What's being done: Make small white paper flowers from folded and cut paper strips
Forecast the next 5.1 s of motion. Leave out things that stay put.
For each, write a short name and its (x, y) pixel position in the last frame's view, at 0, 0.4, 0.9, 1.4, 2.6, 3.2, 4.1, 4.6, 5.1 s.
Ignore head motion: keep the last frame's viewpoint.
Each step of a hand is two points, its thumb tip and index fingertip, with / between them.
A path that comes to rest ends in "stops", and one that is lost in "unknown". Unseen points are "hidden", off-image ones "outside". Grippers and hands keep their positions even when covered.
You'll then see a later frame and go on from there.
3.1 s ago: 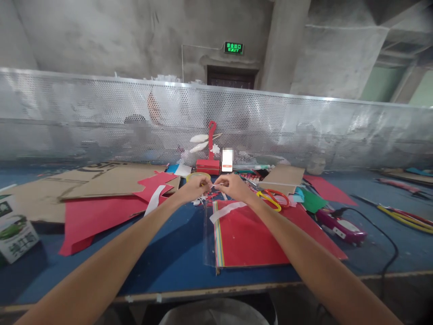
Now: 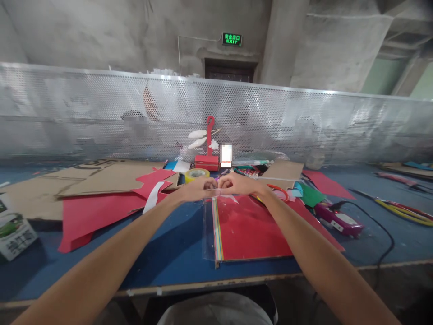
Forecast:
white paper strip: (221, 192) (220, 189) (220, 193) (214, 189) (215, 188) (218, 181) (214, 181) (210, 184) (210, 182)
left hand: (219, 194)/(217, 192) (215, 189)/(212, 192) (214, 192)/(212, 194) (213, 191)/(210, 192) (213, 195)/(212, 197) (217, 192)/(212, 187) (216, 183)/(216, 182) (215, 178)/(210, 176) (213, 177)/(210, 174)
right hand: (218, 193)/(221, 194) (217, 189)/(222, 192) (216, 192)/(217, 188) (214, 190)/(210, 189) (215, 188)/(211, 188) (216, 178)/(218, 180) (217, 188)/(211, 172) (212, 186)/(209, 174) (212, 182)/(210, 175)

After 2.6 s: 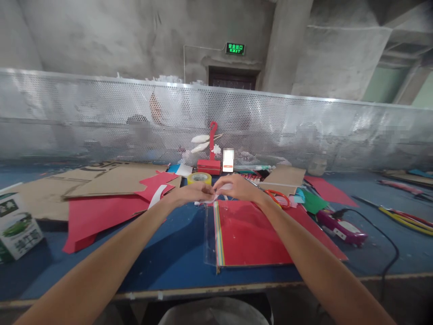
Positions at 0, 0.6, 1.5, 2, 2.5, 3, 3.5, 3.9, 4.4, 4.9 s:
left hand: (216, 199)/(214, 201) (219, 196)/(215, 191) (219, 187)/(218, 186) (217, 182)/(213, 180) (215, 182)/(213, 178) (214, 181)/(216, 178) stops
right hand: (217, 193)/(214, 192) (219, 182)/(221, 184) (219, 193)/(214, 176) (214, 190)/(212, 178) (214, 186)/(213, 180) (215, 185)/(216, 186) (219, 189)/(215, 190) (213, 190)/(215, 191) (219, 188)/(215, 187) (214, 188)/(216, 186)

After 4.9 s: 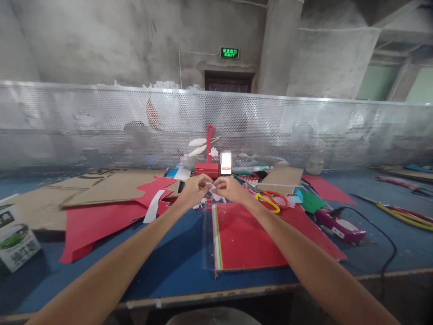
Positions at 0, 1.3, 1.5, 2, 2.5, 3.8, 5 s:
left hand: (212, 185)/(213, 184) (211, 193)/(210, 193) (213, 192)/(211, 193) (212, 191)/(211, 193) (213, 190)/(210, 193) (214, 187)/(210, 191) (211, 186)/(209, 189)
right hand: (211, 191)/(214, 189) (214, 200)/(210, 193) (217, 194)/(212, 193) (212, 191)/(212, 190) (212, 190)/(211, 191) (213, 182)/(219, 196) (216, 184)/(217, 186)

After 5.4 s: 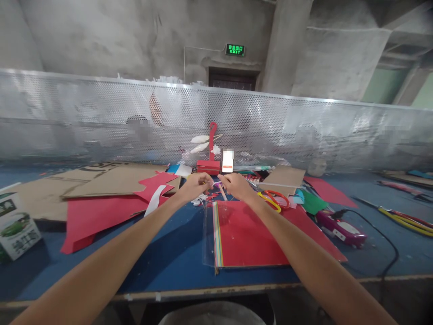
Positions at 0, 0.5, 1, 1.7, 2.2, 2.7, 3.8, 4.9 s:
left hand: (213, 185)/(212, 187) (212, 185)/(212, 186) (215, 184)/(212, 187) (215, 186)/(212, 189) (213, 184)/(211, 187) (212, 183)/(211, 185) (209, 186)/(207, 188) (171, 186)/(167, 182)
right hand: (219, 177)/(226, 190) (218, 181)/(219, 185) (215, 184)/(216, 186) (215, 185)/(216, 186) (217, 183)/(215, 184) (218, 178)/(222, 187) (218, 183)/(220, 191) (246, 174)/(247, 177)

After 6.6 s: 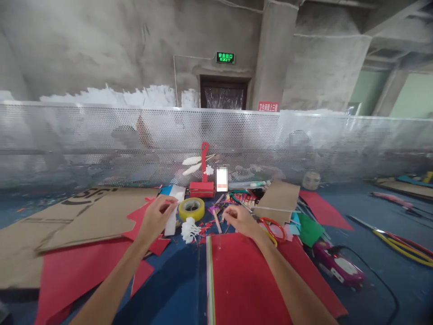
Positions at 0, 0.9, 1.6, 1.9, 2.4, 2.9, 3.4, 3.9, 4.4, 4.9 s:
white paper strip: (173, 212) (203, 253) (209, 244) (210, 244) (209, 248) (207, 245) stops
left hand: (177, 204)/(176, 203) (207, 223)/(205, 214) (211, 224)/(210, 226) (211, 225)/(208, 229) (210, 226)/(206, 230) stops
right hand: (224, 215)/(225, 219) (207, 230)/(208, 228) (209, 225)/(212, 221) (210, 225)/(212, 219) (208, 227)/(212, 221) (209, 225)/(211, 225) stops

